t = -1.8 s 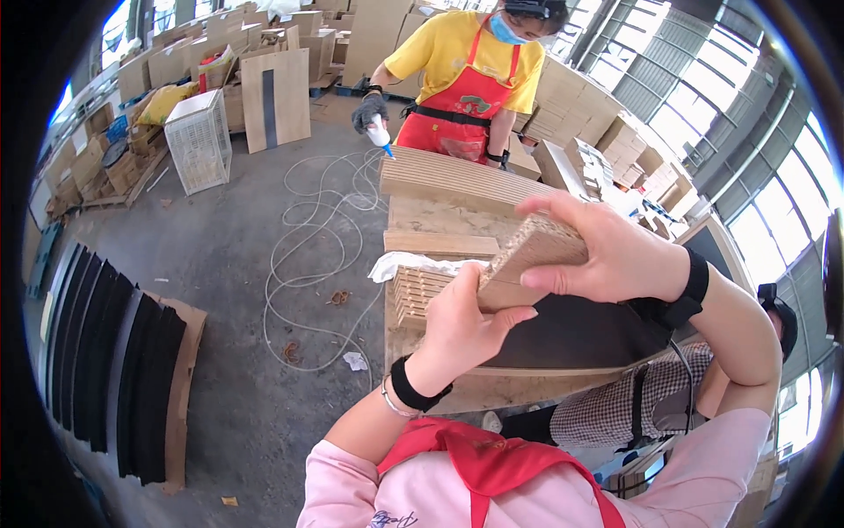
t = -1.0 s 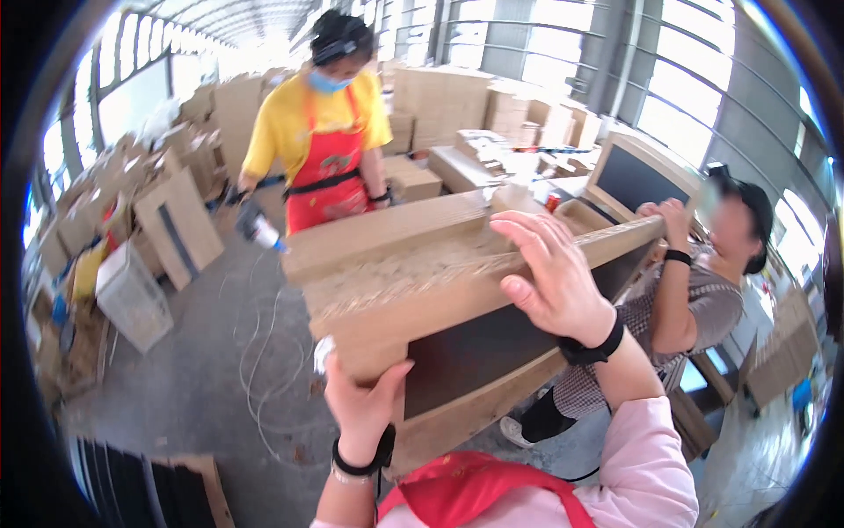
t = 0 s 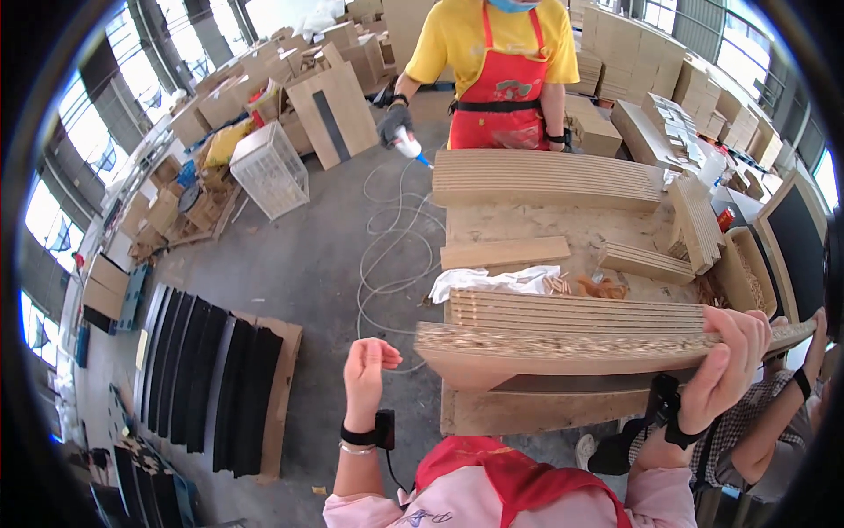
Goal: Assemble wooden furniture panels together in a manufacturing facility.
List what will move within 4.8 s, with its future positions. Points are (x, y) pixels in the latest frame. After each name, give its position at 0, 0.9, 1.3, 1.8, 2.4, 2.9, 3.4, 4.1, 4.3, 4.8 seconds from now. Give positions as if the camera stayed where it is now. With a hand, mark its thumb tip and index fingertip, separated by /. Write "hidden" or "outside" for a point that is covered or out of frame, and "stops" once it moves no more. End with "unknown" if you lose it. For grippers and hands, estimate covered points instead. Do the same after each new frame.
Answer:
wooden frame with black panel: (593, 376) (622, 420) (629, 420) (622, 408) (579, 376) (556, 384) (556, 381) (552, 385) (553, 379) (557, 386)
wide orange rubber band: hidden hidden (604, 293) (553, 257) (349, 294) (383, 400) (396, 398) (429, 421) (447, 399) (476, 395)
left hand: (373, 342)/(383, 344) (555, 282)/(553, 277) (585, 294)/(591, 283) (578, 243)/(576, 239) (351, 303)/(357, 280) (440, 419)/(425, 354) (448, 421)/(432, 328) (447, 428)/(435, 339) (438, 400)/(420, 347) (441, 394)/(430, 368)
right hand: (717, 345)/(713, 313) (590, 406)/(631, 373) (566, 394)/(612, 373) (542, 342)/(615, 338) (520, 359)/(603, 340) (505, 407)/(577, 410) (508, 410)/(577, 404) (509, 408)/(574, 395) (515, 402)/(573, 382) (501, 421)/(561, 395)

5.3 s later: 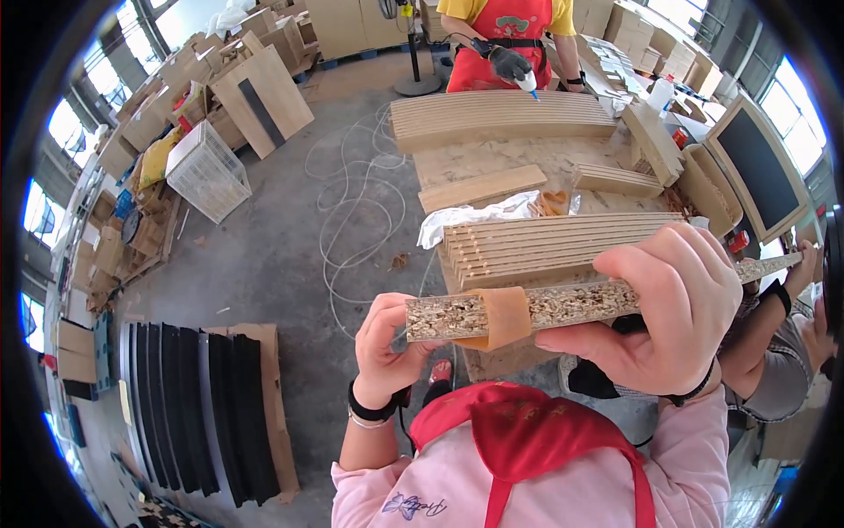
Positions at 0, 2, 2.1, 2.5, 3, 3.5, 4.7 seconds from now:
wooden frame with black panel: (580, 306) (602, 277) (600, 279) (570, 259) (610, 255) (751, 151) (751, 151)
wide orange rubber band: (504, 321) (490, 211) (490, 211) (490, 211) (490, 211) (490, 211) hidden
left hand: (443, 338)/(421, 317) (442, 327)/(425, 298) (450, 321)/(433, 288) (425, 303)/(420, 290) (430, 295)/(429, 284) (529, 281)/(527, 269) (478, 288)/(467, 269)
right hand: (556, 339)/(620, 263) (663, 304)/(677, 287) (671, 341)/(675, 333) (520, 397)/(523, 395) (527, 385)/(521, 377) (530, 397)/(535, 402) (538, 387)/(542, 390)

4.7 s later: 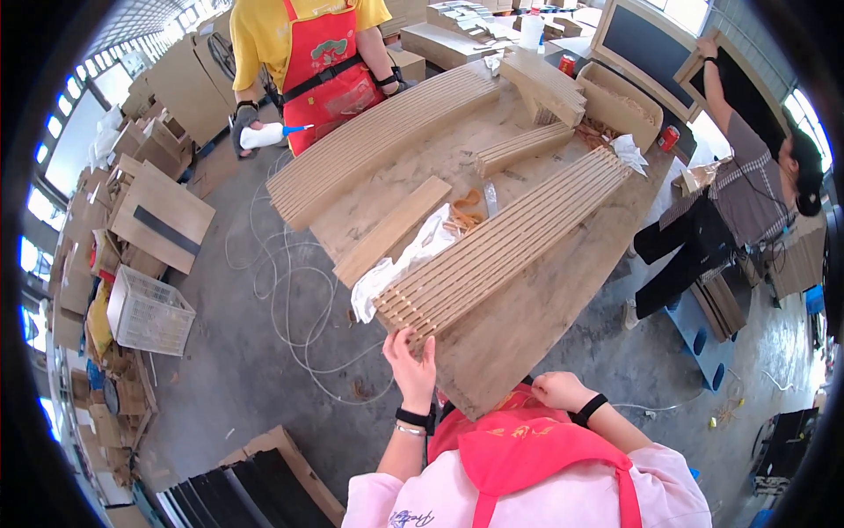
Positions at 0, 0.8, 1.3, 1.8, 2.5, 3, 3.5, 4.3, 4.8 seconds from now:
long curved grooved wooden rail: (517, 264) (553, 267) (567, 287) (552, 295) stops
short grooved wooden rail: hidden hidden hidden hidden (525, 160) (530, 165) (494, 167) (520, 274) (500, 295)
short grooved wooden rail: hidden hidden hidden hidden (521, 153) (527, 158) (493, 152) (533, 257) (553, 244)
left hand: (429, 340)/(409, 329) (411, 409)/(401, 408) (408, 413)/(404, 412) (426, 416)/(405, 416) (445, 428)/(423, 429) (434, 427)/(416, 424) (517, 319)/(488, 300) (575, 282)/(529, 278) (546, 299)/(513, 290)
right hand: (533, 391)/(538, 390) (586, 212)/(587, 233) (616, 222)/(628, 238) (515, 160)/(510, 148) (513, 173)/(498, 155) (511, 171)/(509, 168) (515, 169)/(500, 149) (562, 277)/(534, 280) (573, 258)/(552, 251)

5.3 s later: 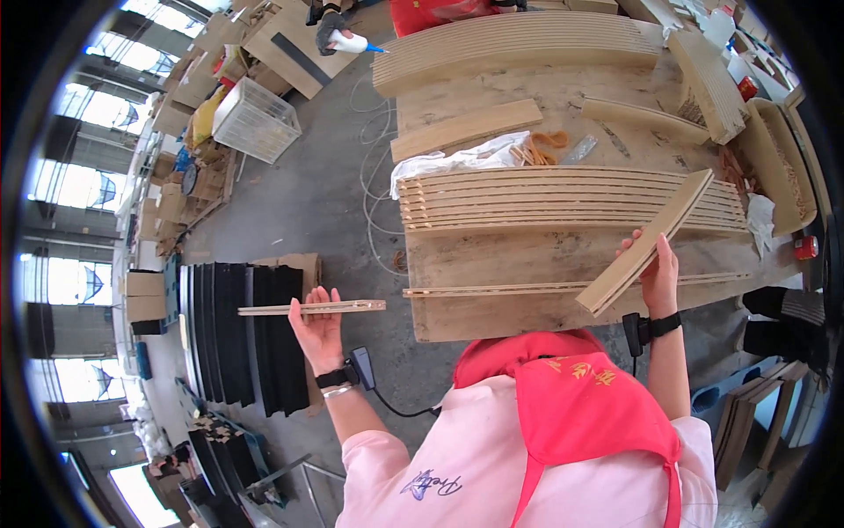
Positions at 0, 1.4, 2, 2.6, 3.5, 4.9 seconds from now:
short grooved wooden rail: (314, 308) (320, 296) (320, 301) (328, 298) (338, 291) (328, 297)
short grooved wooden rail: (646, 242) (645, 237) (645, 240) (646, 235) (711, 229) (803, 263)
left hand: (292, 302)/(307, 297) (378, 282)/(329, 274) (385, 286)/(335, 278) (405, 286)/(359, 280) (319, 292)/(266, 269) (367, 360)/(267, 311)
right hand: (660, 234)/(642, 230) (647, 237)/(635, 232) (649, 239)/(637, 234) (649, 237)/(637, 230) (709, 236)/(705, 225) (576, 93)/(573, 92)

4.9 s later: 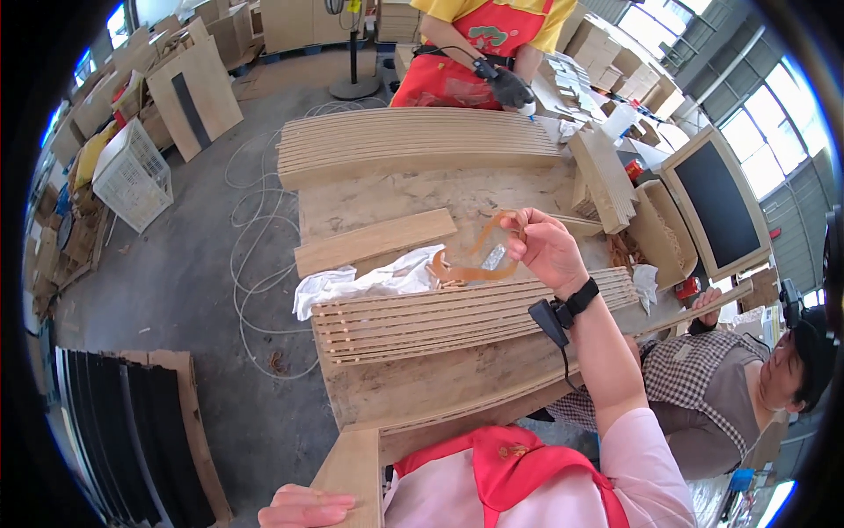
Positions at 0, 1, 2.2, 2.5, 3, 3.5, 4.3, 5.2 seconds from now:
short grooved wooden rail: (346, 488) (346, 503) (348, 501) (346, 506) (343, 507) (345, 508) (338, 494) (377, 472)
wide orange rubber band: (481, 253) (457, 253) stops
left hand: outside outside (361, 526)/(255, 510) outside/(254, 500) outside/(243, 498) (372, 527)/(258, 493) (341, 517)/(219, 487) (329, 520)/(213, 495)
right hand: (530, 227)/(526, 225) (489, 331)/(492, 314) (484, 373)/(485, 338) (490, 372)/(486, 339) (489, 372)/(485, 339) (489, 370)/(485, 339) (487, 440)/(479, 429) (510, 414)/(505, 405)

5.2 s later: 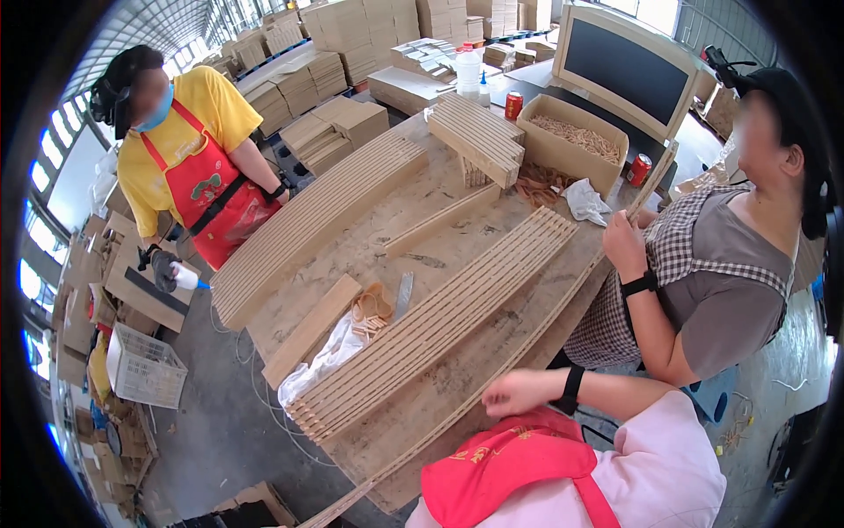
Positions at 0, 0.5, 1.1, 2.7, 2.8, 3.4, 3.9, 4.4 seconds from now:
short grooved wooden rail: (330, 512) (344, 503) outside (294, 522) (300, 522) (296, 523) outside outside
large black sheet panel: hidden hidden hidden outside outside outside (276, 149) (289, 149)
left hand: outside outside outside (283, 527)/(243, 513) (284, 522)/(245, 512) (304, 507)/(261, 509) (307, 522)/(270, 527) (295, 525)/(261, 526)
right hand: (490, 414)/(488, 406) (486, 374)/(484, 365) (489, 366)/(488, 355) (464, 405)/(460, 396) (465, 404)/(461, 395) outside/(658, 519) unknown

